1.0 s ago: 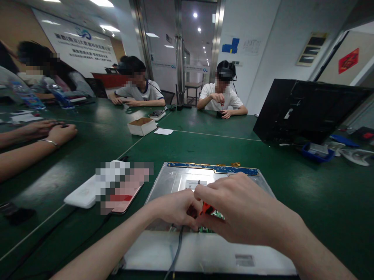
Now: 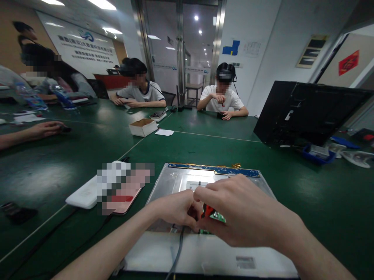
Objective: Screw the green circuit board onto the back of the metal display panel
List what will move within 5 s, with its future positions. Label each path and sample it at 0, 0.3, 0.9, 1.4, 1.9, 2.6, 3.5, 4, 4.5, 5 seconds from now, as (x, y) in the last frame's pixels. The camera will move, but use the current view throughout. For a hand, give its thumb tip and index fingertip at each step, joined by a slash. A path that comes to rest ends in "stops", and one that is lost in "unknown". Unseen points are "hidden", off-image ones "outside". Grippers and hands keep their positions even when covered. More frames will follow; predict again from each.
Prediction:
right hand: (204, 220)/(207, 214) (204, 217)/(207, 215) (204, 217)/(206, 209) (206, 222)/(210, 215) (209, 219)/(211, 213) (210, 216)/(208, 211) (211, 221)/(206, 213) (207, 219)/(204, 212) (205, 214)/(205, 209) (206, 216)/(207, 213)

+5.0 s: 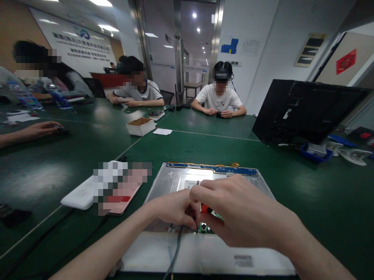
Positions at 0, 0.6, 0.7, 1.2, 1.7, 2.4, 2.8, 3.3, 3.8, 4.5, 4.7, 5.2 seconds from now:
right hand: (204, 216)/(204, 213) (199, 225)/(207, 217) (204, 233)/(206, 221) (205, 227)/(206, 219) (204, 223)/(207, 214) (206, 219)/(203, 214) (206, 229)/(203, 219) (204, 227)/(203, 218) (206, 227)/(202, 220) (200, 216)/(204, 213) (206, 226)/(203, 219) (208, 225)/(201, 217)

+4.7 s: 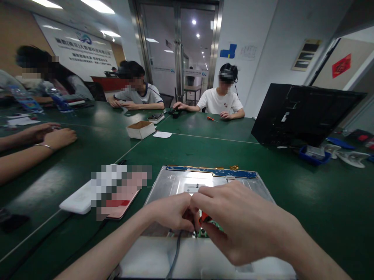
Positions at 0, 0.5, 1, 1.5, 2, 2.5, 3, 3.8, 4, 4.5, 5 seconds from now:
left hand: (192, 231)/(197, 232) (192, 232)/(197, 232) (192, 232)/(198, 232) (192, 231)/(196, 231) (193, 234)/(198, 232) (191, 230)/(194, 231) (191, 231)/(189, 232) (190, 228)/(192, 230) (190, 230)/(192, 232) (191, 231)/(192, 231) (191, 231)/(195, 232)
right hand: (205, 230)/(203, 223) (208, 228)/(201, 221) (208, 228)/(203, 221) (206, 227)/(201, 218) (208, 228)/(203, 219) (202, 234)/(198, 220) (195, 219)/(204, 214) (191, 229)/(196, 217) (194, 218)/(197, 216) (195, 228)/(200, 215) (201, 227)/(198, 217)

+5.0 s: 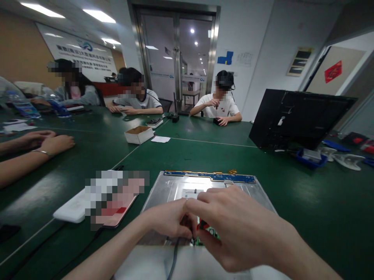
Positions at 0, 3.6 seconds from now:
orange and black screwdriver: (202, 226) (205, 218)
right hand: (199, 234)/(195, 224) (201, 224)/(202, 218)

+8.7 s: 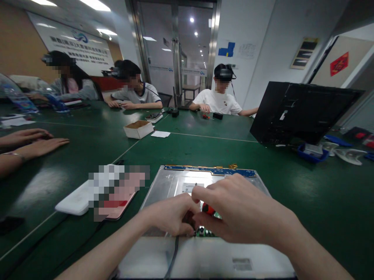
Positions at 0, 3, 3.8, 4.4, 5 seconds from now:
orange and black screwdriver: (207, 209) (204, 212) (203, 215) (202, 210) (213, 200)
right hand: (202, 219)/(204, 212) (201, 218)/(200, 211) (200, 227)/(199, 217) (200, 218)/(202, 214) (205, 207)/(211, 201)

